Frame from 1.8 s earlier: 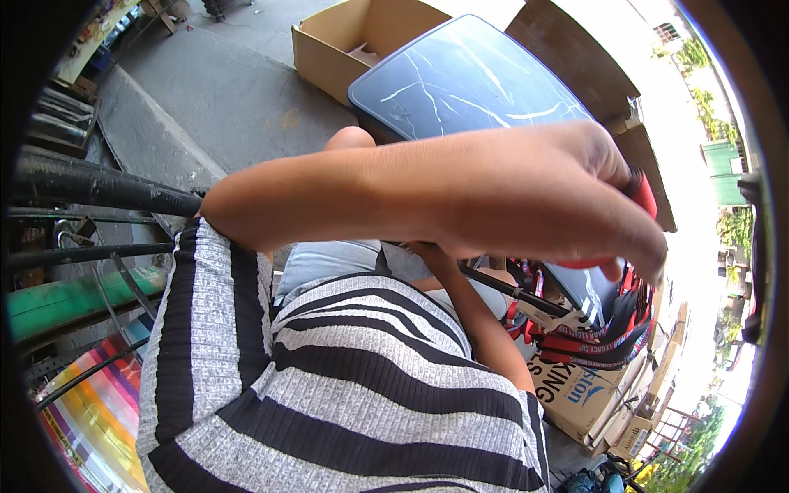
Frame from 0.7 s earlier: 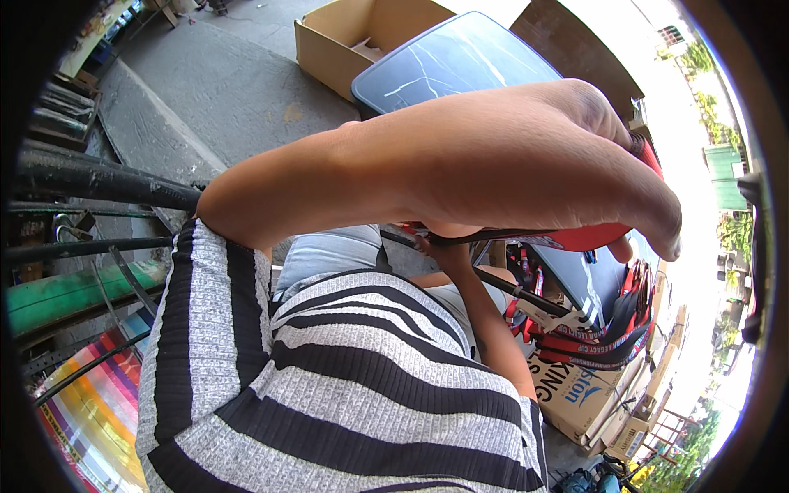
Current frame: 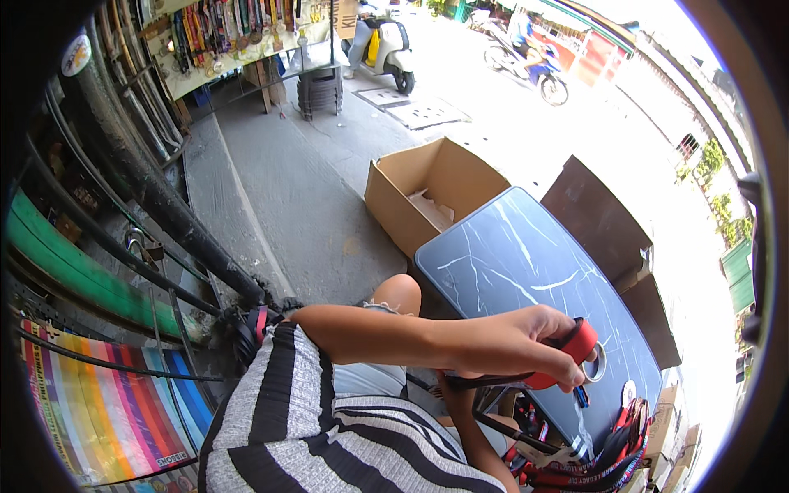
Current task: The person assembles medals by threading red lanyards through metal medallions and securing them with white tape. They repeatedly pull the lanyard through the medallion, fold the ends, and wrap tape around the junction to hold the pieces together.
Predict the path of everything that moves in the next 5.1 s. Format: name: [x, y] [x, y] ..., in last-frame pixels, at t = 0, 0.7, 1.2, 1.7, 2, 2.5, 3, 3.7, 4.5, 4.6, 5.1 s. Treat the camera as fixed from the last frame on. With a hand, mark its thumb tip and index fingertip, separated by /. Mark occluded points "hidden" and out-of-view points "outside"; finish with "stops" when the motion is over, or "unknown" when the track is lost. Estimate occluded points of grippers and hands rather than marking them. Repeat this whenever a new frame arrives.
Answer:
rolled bundle of red and black lanyards: [572, 346] [561, 364] [548, 387] [544, 393] [540, 389] [540, 375] [565, 344] [576, 367] [493, 409] [487, 417] [473, 406]
left hand: [579, 385]/[593, 361] [562, 395]/[573, 372] [542, 420]/[560, 388] [541, 425]/[555, 399] [539, 420]/[555, 395] [539, 412]/[556, 379] [569, 384]/[579, 350] [575, 411]/[587, 383] [488, 441]/[492, 424] [485, 442]/[483, 423] [459, 425]/[474, 403]
right hand: [439, 373]/[455, 360] [440, 356]/[463, 344] [442, 363]/[461, 350] [446, 368]/[463, 355] [443, 367]/[460, 355] [433, 368]/[449, 356] [437, 366]/[451, 355] [426, 375]/[440, 361] [480, 424]/[505, 389] [483, 432]/[505, 395] [467, 426]/[487, 404]

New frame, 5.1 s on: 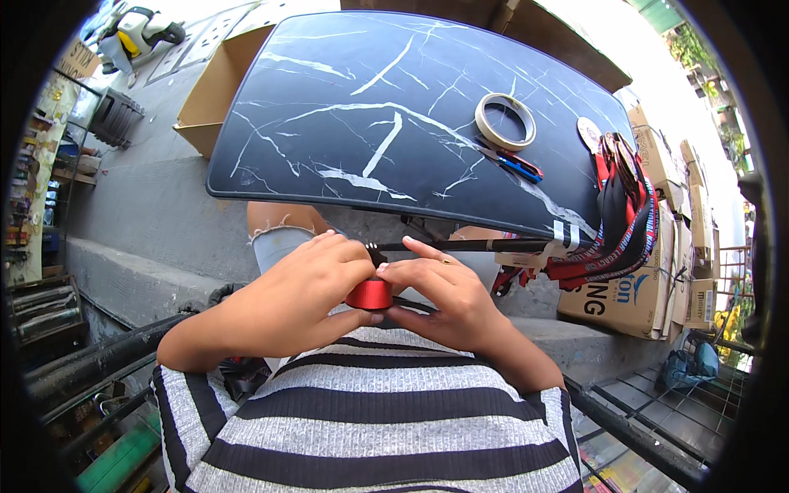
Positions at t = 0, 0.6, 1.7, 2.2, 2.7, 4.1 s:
rolled bundle of red and black lanyards: [370, 290] [374, 293] [401, 288] [403, 290] [374, 273] [368, 273]
roll of white tape: [505, 122] [505, 122] [505, 122] [505, 122] [515, 108] [389, 290]
left hand: [371, 324]/[369, 285] [360, 316]/[376, 279] [397, 290]/[410, 302] [399, 285]/[411, 300] [399, 290]/[390, 288] [393, 313]/[384, 280]
right hand: [389, 312]/[383, 278] [391, 309]/[386, 279] [420, 300]/[407, 270] [427, 297]/[412, 256] [536, 139]/[529, 124] [404, 281]/[409, 273]

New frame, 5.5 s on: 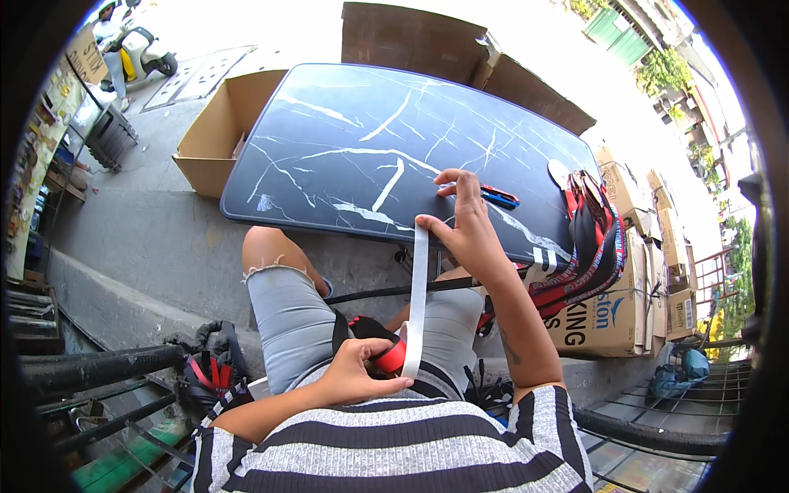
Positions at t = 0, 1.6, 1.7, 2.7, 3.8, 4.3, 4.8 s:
rolled bundle of red and black lanyards: [388, 356] [389, 358] [389, 359] [406, 361] [405, 368] stops
roll of white tape: [408, 351] [408, 348] [408, 349] [428, 347] [425, 352] [423, 351] [430, 354]
red and blue thread snips: [493, 196] [435, 326] [435, 327] [535, 211] [476, 273] [462, 317] [481, 310]
strip of white tape: hidden hidden hidden [480, 259] [444, 257] stops
right hand: [420, 215]/[435, 192] [441, 320]/[444, 336] [442, 321]/[444, 336] [494, 216]/[497, 215] [486, 277]/[479, 285] [465, 312]/[465, 329] [467, 320]/[459, 320]

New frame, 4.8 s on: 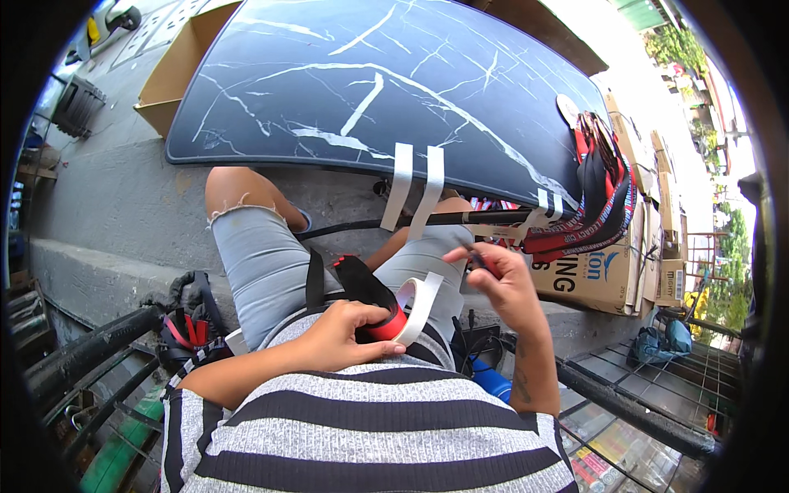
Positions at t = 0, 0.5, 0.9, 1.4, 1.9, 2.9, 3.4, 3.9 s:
rolled bundle of red and black lanyards: [385, 323] [393, 320] [394, 330] [402, 330] [399, 329] [400, 330] [412, 326] [414, 321]
roll of white tape: [413, 312] [419, 311] [418, 320] [424, 318] [421, 316] [429, 321] [433, 312] [435, 311]
red and blue thread snips: [475, 258] [532, 240] [507, 161] [505, 155] [499, 200] [488, 284] [531, 167] [538, 138]
strip of white tape: hidden [475, 264] [470, 201] [463, 204] [463, 198] stops
left hand: [403, 352]/[385, 338] [407, 350]/[391, 335] [406, 362]/[396, 342] [414, 361]/[402, 343] [411, 359]/[397, 339] [411, 361]/[399, 341] [419, 361]/[409, 339] [423, 360]/[416, 337]
right hand: [457, 271]/[448, 268] [503, 229]/[507, 229] [484, 158]/[484, 156] [468, 157]/[490, 141] [510, 196]/[497, 198] [464, 300]/[467, 286] [509, 171]/[509, 168] [494, 158]/[527, 143]

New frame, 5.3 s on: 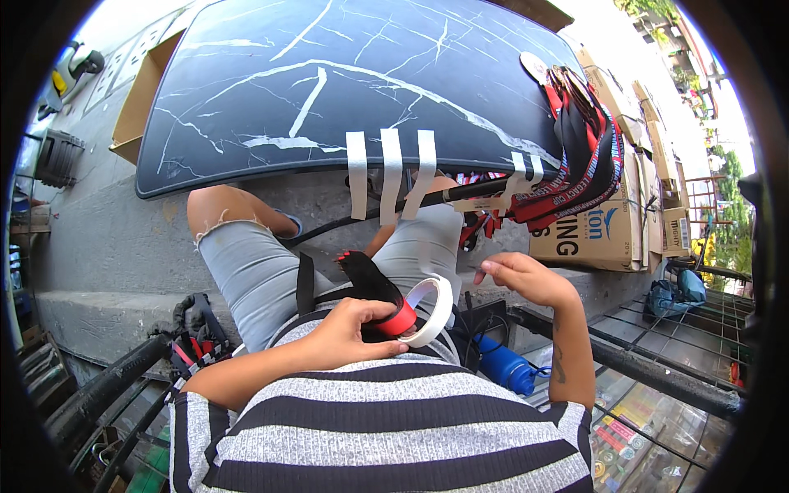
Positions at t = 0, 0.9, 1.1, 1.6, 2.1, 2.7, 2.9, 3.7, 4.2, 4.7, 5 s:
rolled bundle of red and black lanyards: [394, 318] [401, 318] [403, 316] [424, 323] [421, 324] [412, 324] [410, 324] [429, 316] [434, 315] [433, 315] [427, 314]
roll of white tape: [425, 311] [431, 310] [428, 306] [443, 311] [437, 310] [448, 330] [448, 329] [452, 307] stops
red and blue thread snips: [481, 269] [537, 203] [567, 157] [483, 116] [537, 130] [501, 251] [474, 271] [503, 130] [482, 103] [482, 113] [513, 204]
strip of white tape: hidden hidden hidden hidden hidden hidden hidden [472, 192] [462, 185] stops
left hand: [407, 351]/[401, 331] [412, 348]/[403, 330] [418, 349]/[412, 329] [428, 360]/[432, 334] [426, 362]/[423, 338] [421, 362]/[424, 333] [418, 363]/[422, 334] [441, 354]/[441, 331] [444, 356]/[449, 328] [445, 357]/[448, 331] [438, 359]/[441, 330]
right hand: [484, 268]/[482, 285] [493, 213]/[519, 223] [515, 161]/[543, 177] [457, 137]/[484, 131] [500, 153]/[523, 153] [493, 258]/[486, 274] [476, 266]/[461, 280] [486, 145]/[486, 133] [457, 135]/[479, 120] [461, 135]/[482, 118] [519, 207]/[515, 217]

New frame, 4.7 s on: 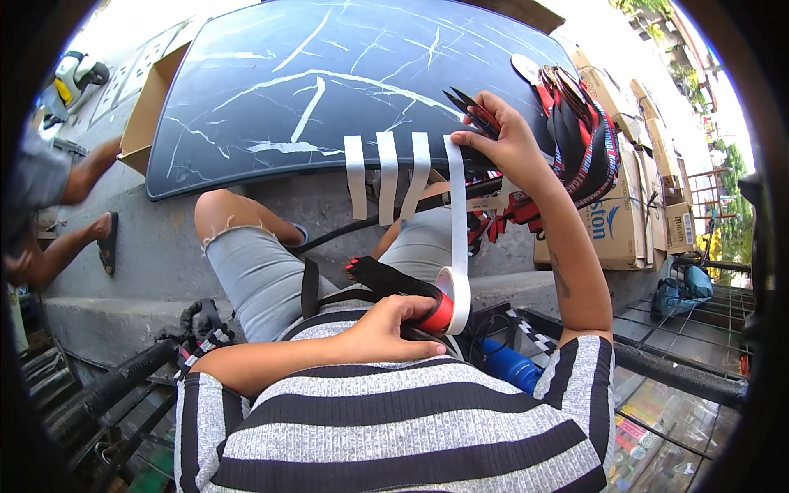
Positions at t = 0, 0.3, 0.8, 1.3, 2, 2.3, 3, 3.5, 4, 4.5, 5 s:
rolled bundle of red and black lanyards: [433, 312] [427, 311] [427, 310] [426, 310] [424, 313] [394, 278] [315, 250] [294, 247] [314, 253] [335, 247] [320, 238]
roll of white tape: [452, 301] [447, 298] [448, 297] [448, 299] [448, 308] [451, 290] [481, 77] stops
red and blue thread snips: [475, 115] [507, 200] [482, 267] [482, 269] [487, 265] [498, 260] [520, 131] stops
strip of white tape: [355, 176] [355, 176] [355, 176] [355, 176] [355, 176] [355, 176] [355, 176] [355, 176] [319, 239] [338, 249] [307, 235]
left hand: [445, 353]/[449, 328] [439, 355]/[442, 327] [438, 356]/[443, 323] [438, 355]/[442, 325] [436, 353]/[437, 329] [414, 314]/[418, 294] [334, 270]/[333, 261] [302, 268]/[311, 255] [299, 254]/[336, 258] [339, 251]/[350, 258] [316, 240]/[330, 248]
right hand: [454, 137]/[475, 119] [512, 201]/[510, 213] [490, 259]/[491, 279] [491, 262]/[492, 283] [474, 311]/[462, 277] [478, 294]/[466, 270] [514, 128]/[532, 110] [365, 224]/[381, 192] [340, 249]/[341, 261] [348, 254]/[356, 265] [362, 265]/[376, 250]

